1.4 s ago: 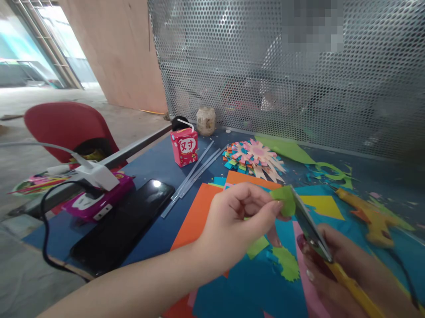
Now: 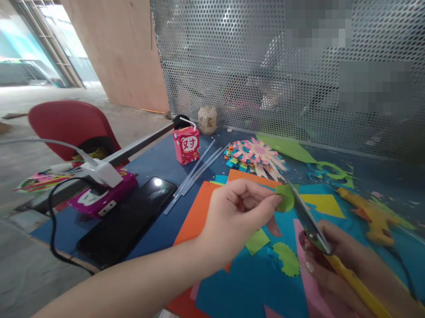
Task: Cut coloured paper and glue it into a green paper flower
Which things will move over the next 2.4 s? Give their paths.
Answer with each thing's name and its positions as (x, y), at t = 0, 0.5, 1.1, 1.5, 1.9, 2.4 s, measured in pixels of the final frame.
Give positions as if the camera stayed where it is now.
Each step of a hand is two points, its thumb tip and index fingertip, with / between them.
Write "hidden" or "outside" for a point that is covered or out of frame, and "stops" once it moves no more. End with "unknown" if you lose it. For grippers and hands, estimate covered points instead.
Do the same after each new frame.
scissors with yellow and red handles: (326, 250) (325, 247) (323, 244) (321, 242) (320, 239) (330, 233)
small green paper leaf: (285, 198) (283, 195) (286, 203) (285, 202) (283, 199) (285, 212)
left hand: (284, 197)/(275, 204) (284, 194)/(274, 202) (286, 201)/(279, 210) (286, 200)/(278, 209) (281, 197)/(274, 203) (279, 211)/(285, 210)
right hand: (295, 252)/(308, 255) (296, 252)/(311, 251) (296, 254)/(314, 252) (297, 251)/(314, 251) (297, 254)/(314, 249) (300, 243)/(309, 237)

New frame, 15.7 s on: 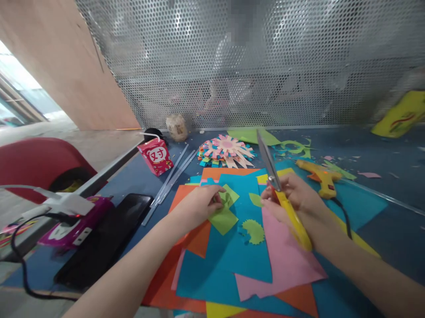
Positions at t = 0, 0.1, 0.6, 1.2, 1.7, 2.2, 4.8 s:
scissors with yellow and red handles: (278, 188) (276, 187) (288, 185) (294, 172) (288, 177) (297, 190) (284, 198)
small green paper leaf: (256, 200) (256, 200) (266, 191) (272, 176) (263, 187) (261, 199) (238, 176)
left hand: (220, 205)/(226, 196) (220, 204)/(227, 195) (261, 160)/(260, 158) (268, 140)/(264, 140) (267, 198)/(260, 191) (261, 203)/(260, 203) (238, 179)/(237, 183)
right hand: (261, 200)/(273, 193) (259, 203)/(273, 194) (272, 193)/(288, 187) (274, 178)/(291, 173) (263, 191)/(279, 182) (263, 201)/(273, 192) (262, 211)/(269, 199)

